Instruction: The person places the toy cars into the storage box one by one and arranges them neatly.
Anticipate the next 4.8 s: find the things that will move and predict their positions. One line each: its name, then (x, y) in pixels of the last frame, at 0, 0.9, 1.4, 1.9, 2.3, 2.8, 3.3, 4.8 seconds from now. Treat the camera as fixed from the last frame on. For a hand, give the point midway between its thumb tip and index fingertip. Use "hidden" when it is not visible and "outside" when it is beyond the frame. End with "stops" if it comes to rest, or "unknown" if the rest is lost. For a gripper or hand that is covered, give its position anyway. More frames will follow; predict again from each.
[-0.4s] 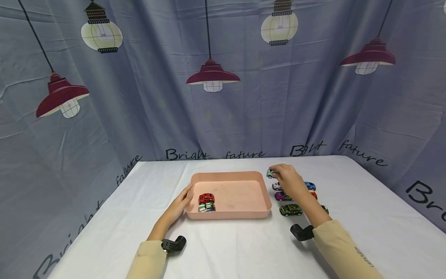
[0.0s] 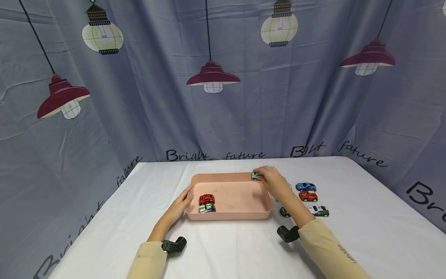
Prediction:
mint green toy car: (257, 176) (215, 185) (210, 188) (206, 190) stops
right hand: (261, 174) (219, 184) (216, 187) (211, 189) (211, 190) (215, 184) (223, 180) (268, 189)

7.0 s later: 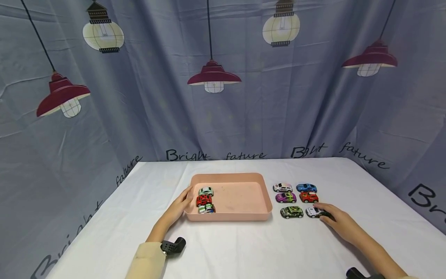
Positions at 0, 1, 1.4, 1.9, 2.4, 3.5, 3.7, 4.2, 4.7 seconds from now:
white and dark green toy car: (318, 212) (318, 211) (318, 209) (316, 207) (312, 204) (271, 195) (258, 195) (233, 202) (229, 208)
right hand: (321, 211) (323, 210) (322, 209) (321, 207) (317, 202) (275, 194) (263, 194) (238, 202) (234, 209)

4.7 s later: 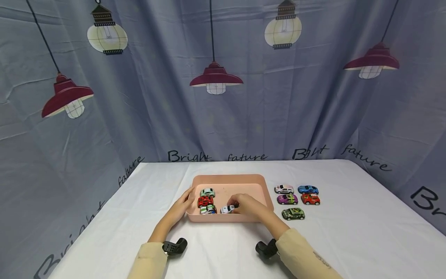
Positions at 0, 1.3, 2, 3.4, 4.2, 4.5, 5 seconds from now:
orange toy car: (311, 199) (311, 199) hidden (311, 199) (301, 194) (295, 193) (288, 192)
right hand: (235, 210) (263, 195) (298, 190) (317, 198) (306, 194) (300, 192) (294, 192)

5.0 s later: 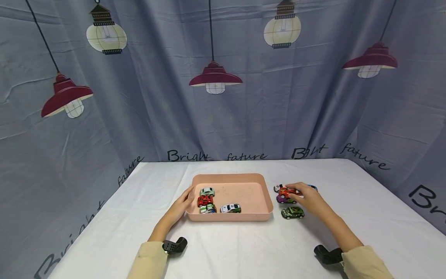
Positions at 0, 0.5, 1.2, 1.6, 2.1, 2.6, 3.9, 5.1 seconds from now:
orange toy car: (288, 191) (277, 191) (248, 189) (237, 190) (227, 195) stops
right hand: (293, 191) (282, 190) (252, 188) (241, 189) (231, 194) (233, 195) (232, 196) (272, 180)

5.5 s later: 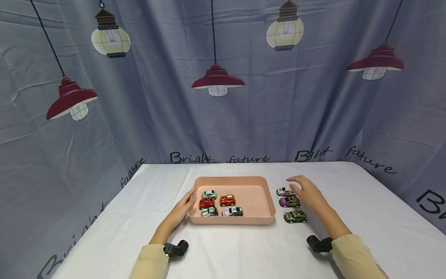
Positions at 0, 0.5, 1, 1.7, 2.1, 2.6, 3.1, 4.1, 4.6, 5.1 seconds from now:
blue toy car: (310, 192) (310, 192) (311, 192) (310, 192) (307, 187) (298, 182) (287, 176) (258, 179) (246, 184) (243, 189)
right hand: (294, 183) (313, 186) (319, 192) (318, 193) (315, 188) (306, 182) (294, 176) (265, 178) (254, 183) (251, 187)

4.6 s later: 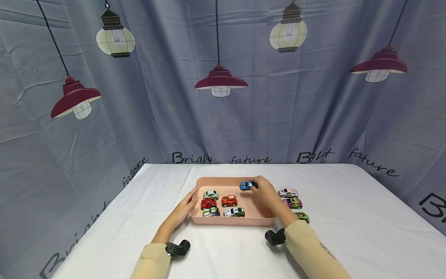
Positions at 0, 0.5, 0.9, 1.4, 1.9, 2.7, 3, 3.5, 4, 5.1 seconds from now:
blue toy car: (248, 185) (245, 190) (241, 190) (232, 191) stops
right hand: (256, 184) (253, 188) (248, 187) (240, 189) (238, 190) (243, 186) (244, 186) (249, 186) (258, 189) (293, 204)

